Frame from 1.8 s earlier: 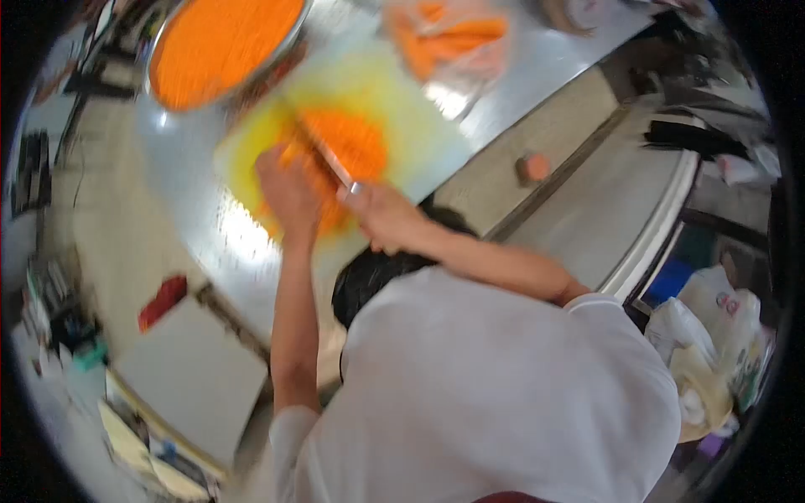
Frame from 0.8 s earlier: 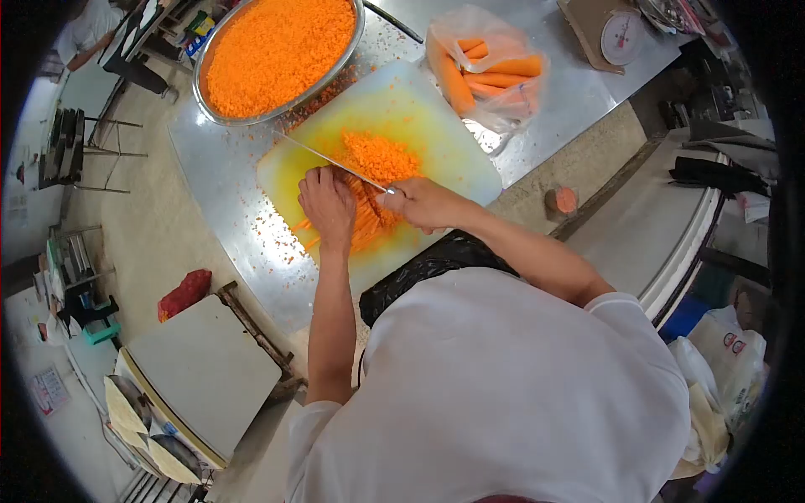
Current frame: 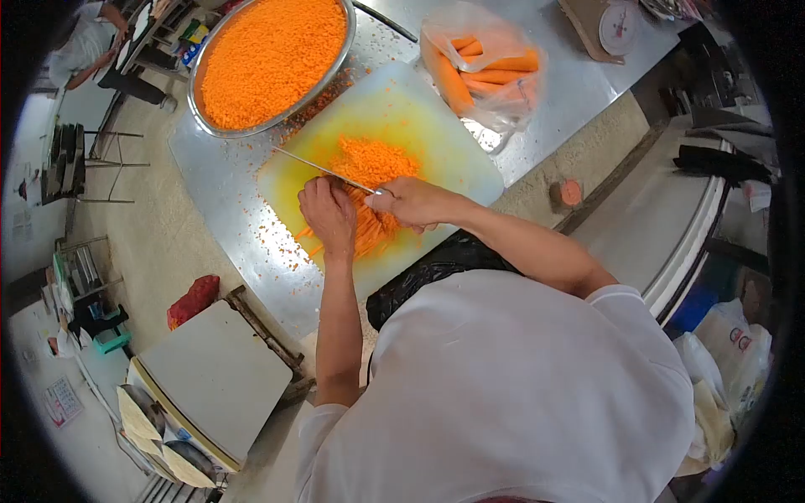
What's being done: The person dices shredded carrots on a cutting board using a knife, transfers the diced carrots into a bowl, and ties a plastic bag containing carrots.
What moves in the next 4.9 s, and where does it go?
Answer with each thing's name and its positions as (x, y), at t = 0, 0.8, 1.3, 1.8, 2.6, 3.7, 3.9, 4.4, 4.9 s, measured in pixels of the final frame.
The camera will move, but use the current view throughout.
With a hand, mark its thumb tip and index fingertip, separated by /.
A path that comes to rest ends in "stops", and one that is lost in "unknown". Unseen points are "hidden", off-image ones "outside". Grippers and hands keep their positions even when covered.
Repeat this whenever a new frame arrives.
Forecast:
kitchen knife: (340, 177) (347, 187) (354, 194) (347, 186) (333, 186) (369, 195) (357, 189) (358, 192) (352, 199)
bunch of shredded carrot strips: (361, 223) (360, 228) (360, 227) (358, 225) (358, 226) (336, 207) (334, 205) stops
left hand: (334, 187)/(332, 178) (337, 188)/(331, 178) (334, 188)/(330, 177) (329, 192)/(326, 182) (327, 190)/(324, 184) (353, 199)/(333, 184) stops
right hand: (369, 201)/(393, 216) (368, 214)/(388, 231) (381, 231)/(397, 248) (371, 208)/(398, 223) (366, 208)/(401, 223) (408, 231)/(417, 239) (386, 220)/(403, 235) (387, 226)/(406, 247) (381, 235)/(402, 256)

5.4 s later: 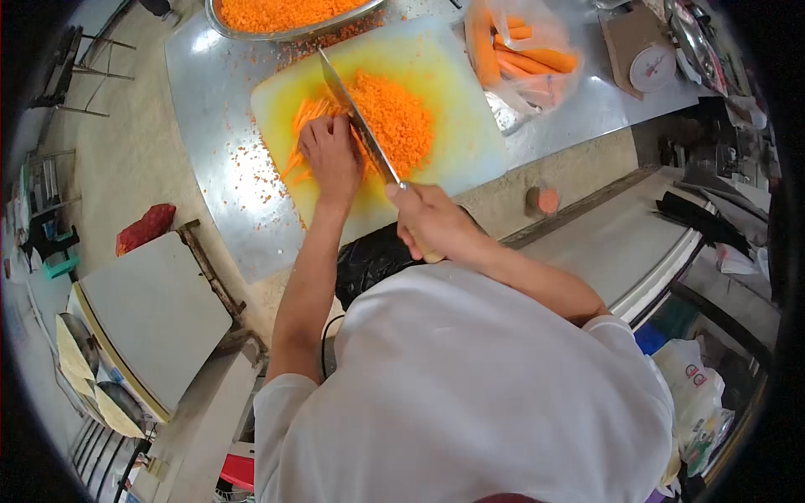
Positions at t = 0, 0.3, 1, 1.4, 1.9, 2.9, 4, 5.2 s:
kitchen knife: (367, 135) (365, 137) (353, 124) (363, 120) (378, 122) (357, 111) (356, 127) (359, 134)
bunch of shredded carrot strips: (324, 133) (325, 134) (324, 133) (337, 143) (331, 150) (351, 160) (347, 162) (343, 164)
left hand: (349, 135)/(345, 120) (347, 135)/(346, 122) (345, 147)/(342, 131) (319, 120)/(302, 103) (302, 110)/(296, 98) (332, 122)/(333, 113) (331, 123)/(329, 113) (346, 145)/(340, 127)
right hand: (386, 184)/(400, 219) (380, 184)/(382, 211) (371, 179)/(378, 209) (386, 163)/(398, 192) (409, 159)/(430, 182) (382, 140)/(401, 163) (375, 161)/(394, 186) (385, 178)/(385, 194)

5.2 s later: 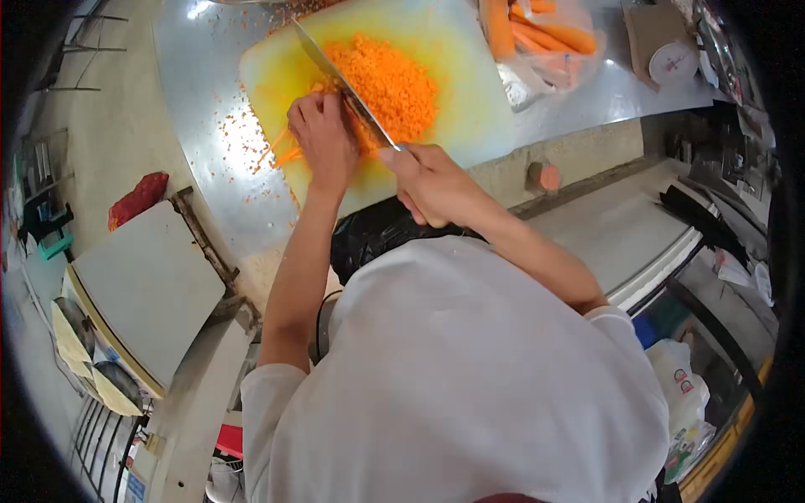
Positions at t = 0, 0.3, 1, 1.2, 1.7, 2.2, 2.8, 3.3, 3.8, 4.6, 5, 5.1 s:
kitchen knife: (356, 103) (366, 123) (354, 115) (351, 115) (347, 124) (354, 122) (334, 107) (337, 119) (338, 134) (332, 118) (341, 125) (326, 115)
bunch of shredded carrot strips: (337, 135) (336, 135) (331, 137) (329, 135) (325, 139) (330, 134) (329, 143) (328, 142) (326, 147) (318, 142) (321, 139) (325, 142)
left hand: (341, 114)/(336, 94) (337, 114)/(335, 96) (333, 119)/(335, 98) (336, 118)/(338, 98) (339, 113)/(339, 100) (315, 96)/(314, 88) (322, 101)/(320, 90) (322, 103)/(321, 87) (323, 103)/(321, 85) (308, 88)/(305, 78) (308, 103)/(309, 92) (313, 104)/(313, 93)
right hand: (382, 154)/(383, 169) (386, 172)/(386, 188) (372, 167)/(377, 193) (364, 170)/(366, 191) (350, 182)/(352, 203) (378, 169)/(393, 192) (354, 145)/(369, 172) (350, 170)/(364, 202) (344, 188)/(352, 216) (332, 172)/(334, 182) (356, 166)/(373, 192) (345, 156)/(363, 182)

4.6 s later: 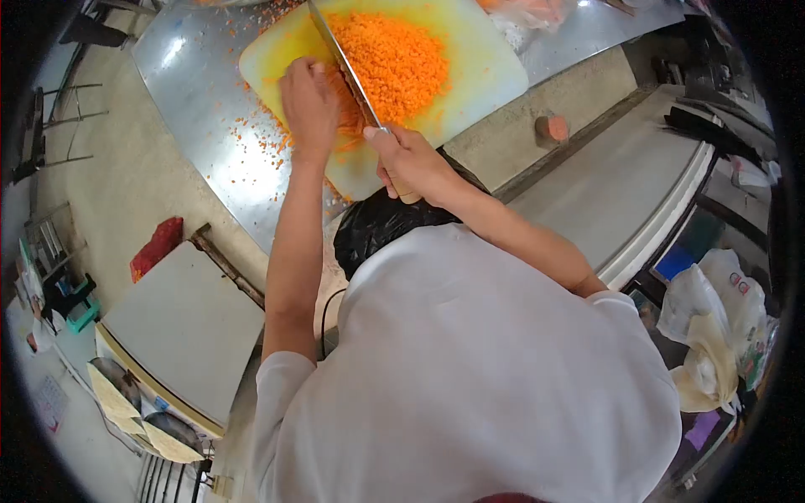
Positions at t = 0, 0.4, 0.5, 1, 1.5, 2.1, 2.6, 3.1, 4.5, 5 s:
kitchen knife: (352, 83) (367, 80) (348, 77) (334, 76) (370, 64) (358, 59) (354, 60) (354, 59) (345, 58) (333, 67)
bunch of shredded carrot strips: (340, 116) (341, 113) (346, 117) (334, 113) (340, 97) (342, 94) (341, 96) (340, 93) (337, 95) (333, 101)
left hand: (318, 65)/(312, 57) (321, 81)/(319, 71) (325, 82)/(322, 72) (314, 79)/(305, 60) (363, 90)/(320, 58) (333, 72)/(329, 59) (332, 74)/(328, 56) (328, 72)/(325, 54) (315, 64)/(313, 57) (319, 80)/(314, 68)
right hand: (366, 133)/(366, 149) (392, 114)/(413, 143) (378, 110)/(399, 137) (365, 109)/(377, 129) (401, 109)/(399, 123) (389, 103)/(404, 134) (379, 103)/(391, 137) (371, 103)/(383, 137) (369, 96)/(388, 126) (361, 107)/(384, 135)

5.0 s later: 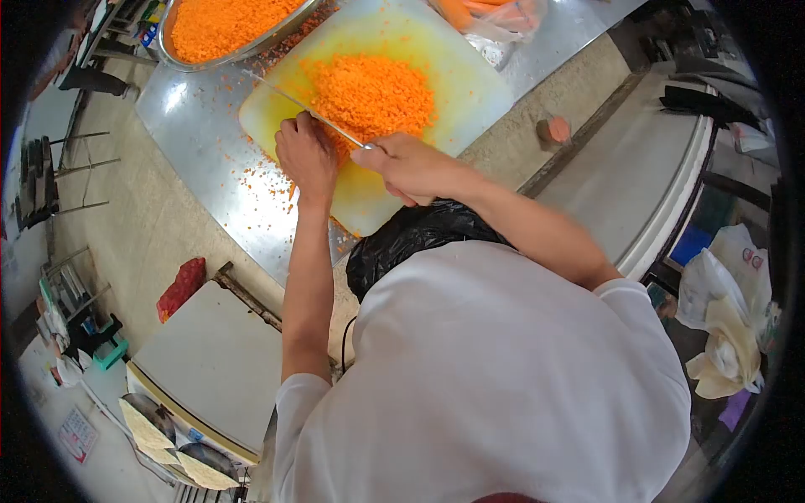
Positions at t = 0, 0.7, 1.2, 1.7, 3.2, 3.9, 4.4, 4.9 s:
kitchen knife: (322, 119) (320, 126) (314, 128) (335, 112) (314, 127) (315, 139) (313, 146) (321, 129)
left hand: (314, 128)/(308, 117) (313, 142)/(308, 129) (323, 152)/(307, 134) (329, 125)/(295, 106) (316, 141)/(309, 130) (320, 152)/(314, 137) (323, 158)/(315, 144) (332, 163)/(313, 144)
right hand: (353, 155)/(379, 177) (356, 169)/(369, 182) (350, 166)/(365, 180) (373, 147)/(396, 170) (351, 156)/(379, 173) (350, 161)/(377, 176) (348, 167)/(378, 181) (364, 158)/(378, 174)

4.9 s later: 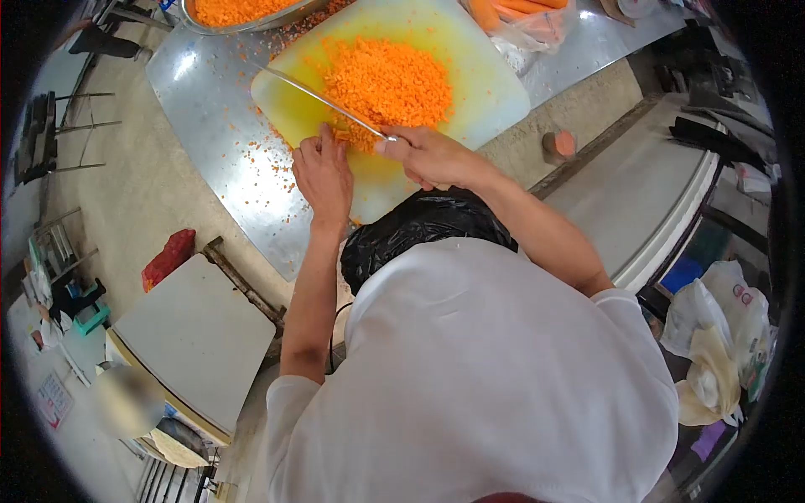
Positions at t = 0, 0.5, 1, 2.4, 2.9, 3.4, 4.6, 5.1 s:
kitchen knife: (337, 108) (349, 97) (337, 105) (335, 104) (333, 118) (327, 128) (337, 122) (338, 127)
bunch of shredded carrot strips: (347, 136) (346, 124) (344, 129) (335, 135) (338, 132) (326, 139) (330, 134) (325, 140)
left hand: (341, 146)/(324, 124) (332, 115)/(329, 100) (330, 124)/(324, 109) (330, 146)/(324, 133) (324, 129)/(324, 122) (323, 142)/(321, 136) (327, 130)/(321, 115) (323, 147)/(314, 123)
right hand: (377, 143)/(389, 162) (386, 134)/(392, 149) (371, 136)/(393, 160) (369, 137)/(386, 159) (373, 153)/(376, 151) (370, 161)/(373, 163) (382, 162)/(387, 171) (383, 165)/(388, 176)

